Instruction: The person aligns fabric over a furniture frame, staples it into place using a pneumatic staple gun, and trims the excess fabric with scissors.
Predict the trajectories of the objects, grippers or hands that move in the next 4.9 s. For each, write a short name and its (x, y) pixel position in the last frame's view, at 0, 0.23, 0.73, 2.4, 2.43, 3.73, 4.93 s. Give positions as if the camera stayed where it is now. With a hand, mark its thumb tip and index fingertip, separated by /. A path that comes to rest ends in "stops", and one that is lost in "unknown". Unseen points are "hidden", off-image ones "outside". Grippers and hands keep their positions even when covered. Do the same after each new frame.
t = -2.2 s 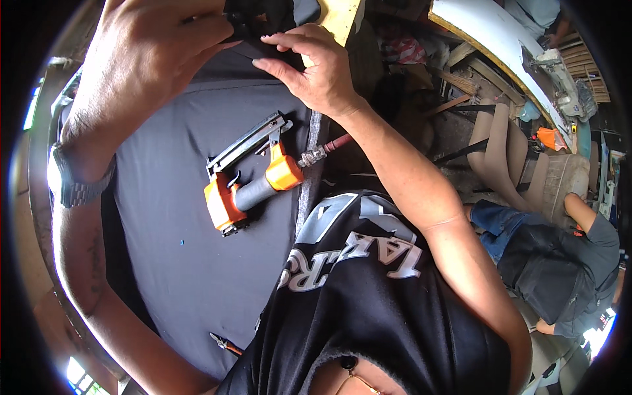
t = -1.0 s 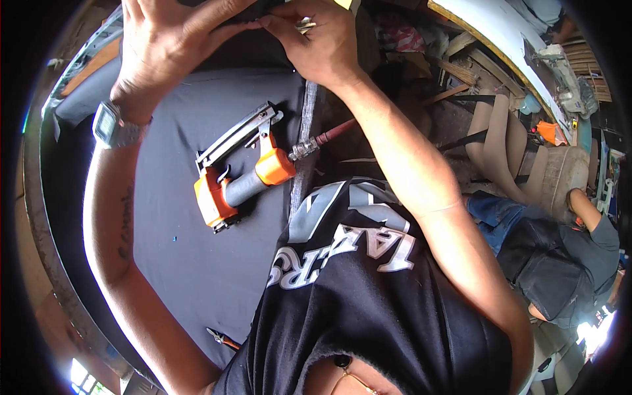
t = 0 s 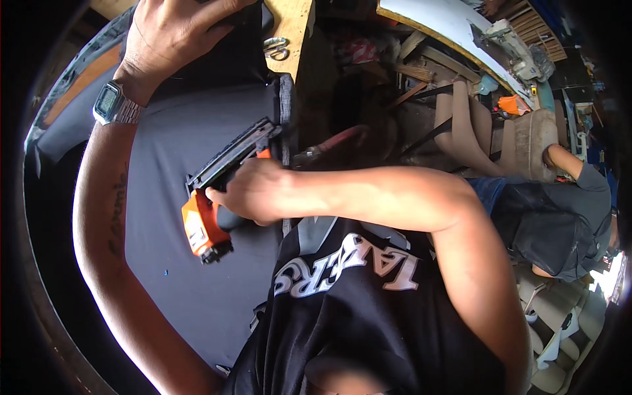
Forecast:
orange pneumatic staple gun: (225, 197) (290, 163) (286, 103) (306, 118) (303, 116) (298, 130) (214, 170)
black fabric panel: (227, 54) (196, 71) (234, 40) (156, 61) (155, 61) (147, 75) (77, 124)
left hand: (211, 10)/outside (201, 6)/outside (204, 25)/outside (211, 63)/(184, 50) (212, 61)/(183, 49) (208, 56)/(170, 52) (108, 87)/(121, 81)
right hand: (257, 204)/(213, 189) (340, 175)/(300, 139) (305, 121)/(293, 79) (342, 132)/(319, 86) (340, 130)/(317, 84) (345, 148)/(310, 107) (176, 139)/(162, 110)

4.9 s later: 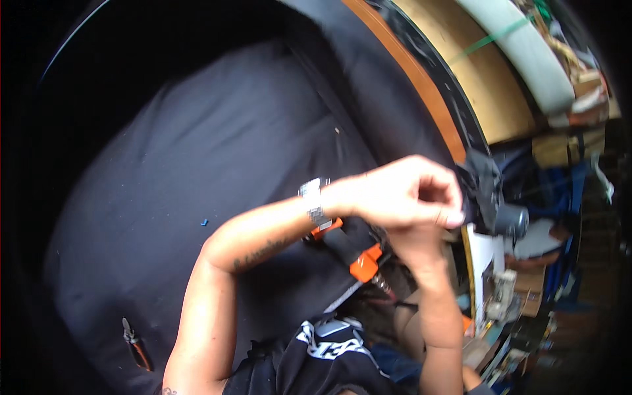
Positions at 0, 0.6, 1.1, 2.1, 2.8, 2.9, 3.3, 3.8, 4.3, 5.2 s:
orange pneumatic staple gun: (341, 242) (341, 242) (341, 242) (341, 242) (341, 242) (341, 242) (341, 242) (358, 184) (340, 102) (326, 89)
black fabric panel: (380, 94) (341, 30) (416, 80) (384, 69) (395, 95) (398, 97) (401, 104) (379, 73) (345, 16) (354, 16)
left hand: (464, 209)/(458, 204) (366, 67)/(363, 81) (460, 13)/(445, 20) (318, 72)/(320, 79) (311, 83)/(314, 78) (311, 88)/(316, 80) (302, 87)/(313, 82) (317, 67)/(318, 66) (307, 71)/(316, 69) (292, 57)/(301, 47)
right hand: (370, 208)/(387, 181) (395, 116)/(382, 73) (434, 44)/(461, 34) (460, 45)/(456, 57) (451, 48)/(457, 56) (454, 50)/(462, 54) (322, 256)/(337, 213) (344, 210)/(357, 191) (332, 106)/(341, 112) (313, 81)/(323, 87)

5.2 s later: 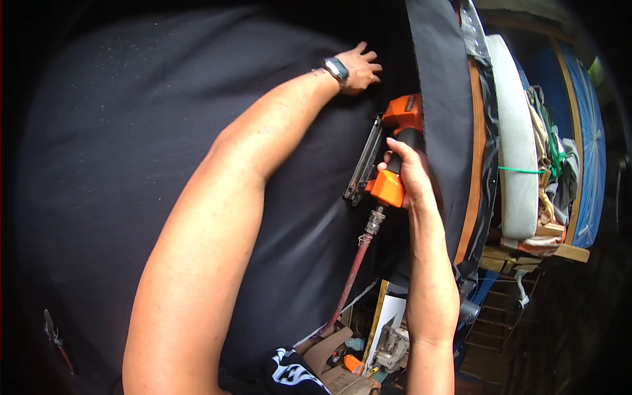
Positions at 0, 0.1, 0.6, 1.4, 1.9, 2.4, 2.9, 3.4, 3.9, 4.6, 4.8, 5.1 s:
orange pneumatic staple gun: (395, 151) (403, 143) (400, 123) (404, 99) (402, 45) (377, 34) (381, 32) (420, 45) (367, 338) (386, 287) (394, 279) (396, 275)
black fabric panel: (439, 99) (458, 95) (449, 63) (450, 41) (434, 18) (432, 115) (429, 117) (441, 146) (418, 200) (447, 223) stops
left hand: (363, 84)/(375, 81) (367, 84)/(373, 81) (354, 55)/(335, 37) (350, 68)/(338, 34) (353, 74)/(342, 34) (351, 72)/(335, 44) (356, 73)/(341, 45) (360, 72)/(340, 34) (363, 144)/(363, 128) (506, 231)/(484, 215) (510, 235)/(490, 217) (508, 235)/(492, 215)
right hand: (391, 137)/(392, 145) (397, 132)/(399, 142) (394, 114)/(395, 120) (396, 88)/(398, 95) (394, 38)/(396, 45) (379, 38)/(387, 48) (385, 42)/(391, 41) (429, 70)/(435, 76) (356, 353)/(361, 340) (373, 299)/(378, 288) (383, 289)/(384, 289) (387, 285)/(385, 289)

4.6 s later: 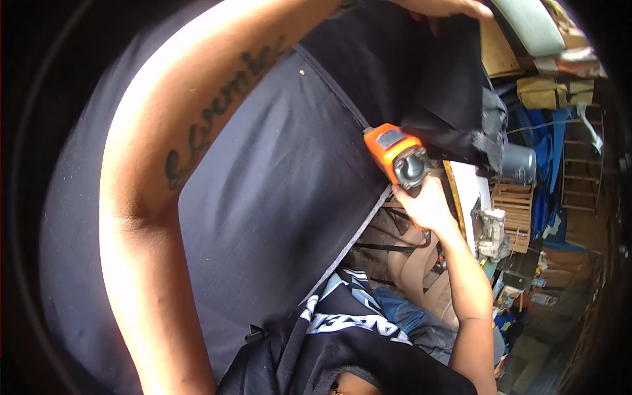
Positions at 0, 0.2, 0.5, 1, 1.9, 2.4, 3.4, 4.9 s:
orange pneumatic staple gun: (403, 170) (406, 156) (403, 151) (380, 114) (333, 73) (272, 235) (270, 279) (226, 233)
black fabric panel: (425, 59) (424, 65) (423, 62) (431, 52) (433, 46) (390, 58) (345, 136) (298, 74)
left hand: (490, 22)/(452, 21) (501, 26)/(463, 20) (499, 27)/(464, 17) (497, 28)/(464, 10) (496, 25)/(458, 6) (493, 9)/(456, 8) (361, 203)/(365, 204) (239, 313)/(227, 293)
right hand: (396, 190)/(401, 175) (402, 174)/(407, 174) (402, 167)/(406, 173) (378, 129)/(382, 126) (316, 60)/(329, 73) (284, 250)/(260, 220) (408, 215)/(421, 205) (330, 270)/(330, 261)

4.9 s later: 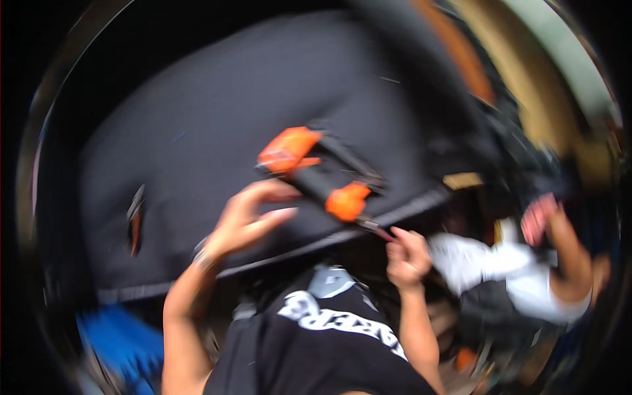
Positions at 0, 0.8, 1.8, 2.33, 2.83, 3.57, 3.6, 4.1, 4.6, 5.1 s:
orange pneumatic staple gun: (316, 176) (384, 187) stops
large metal scissors: hidden (452, 155) (458, 223) (457, 263) (454, 272) (479, 239) (482, 236) (527, 231) (475, 242) (463, 227)
black fabric panel: (425, 69) (425, 69) (452, 120) (501, 148) (509, 155) (502, 119) (504, 117) (506, 103) (491, 103) (481, 101)
left hand: (296, 219)/(296, 200) (266, 232)/(258, 215) (444, 136)/(435, 124) (497, 175)/(488, 174) (500, 169)/(485, 162) (512, 162)/(501, 170) (512, 163)/(501, 171) (521, 176)/(507, 180) (509, 169)/(497, 174) (495, 165)/(490, 171)
right hand: (393, 241)/(396, 232) (441, 207)/(446, 200) (444, 219)/(442, 222) (429, 282)/(437, 278) (416, 292)/(428, 284) (431, 264)/(442, 251) (436, 260)/(446, 248) (491, 240)/(482, 235) (431, 253)/(424, 240) (423, 219)/(415, 215)

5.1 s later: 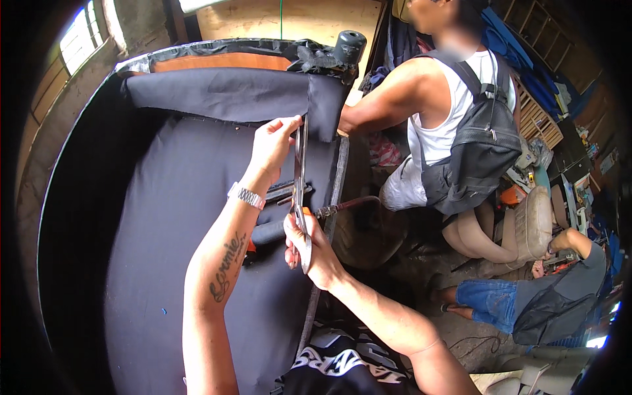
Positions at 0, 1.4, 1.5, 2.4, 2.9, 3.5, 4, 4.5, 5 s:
large metal scissors: (300, 193) (294, 169) (295, 162) (281, 148) (284, 166) (252, 248) (263, 293) stops
black fabric panel: (237, 97) (236, 99) (237, 97) (251, 100) (245, 101) (269, 84) (300, 93) (323, 111) (323, 115)
left hand: (296, 115)/(301, 122) (298, 125)/(289, 140) (297, 123)/(288, 138) (283, 123)/(279, 137) (286, 128)/(275, 138) (306, 17)/(302, 24) (323, 39)/(310, 39) unknown
right hand: (287, 219)/(286, 221) (277, 179)/(282, 194) (277, 169)/(284, 183) (267, 153)/(277, 166) (271, 159)/(280, 170) (283, 270)/(279, 252) (281, 310)/(269, 303) (351, 97)/(351, 98) (336, 130)/(340, 123)

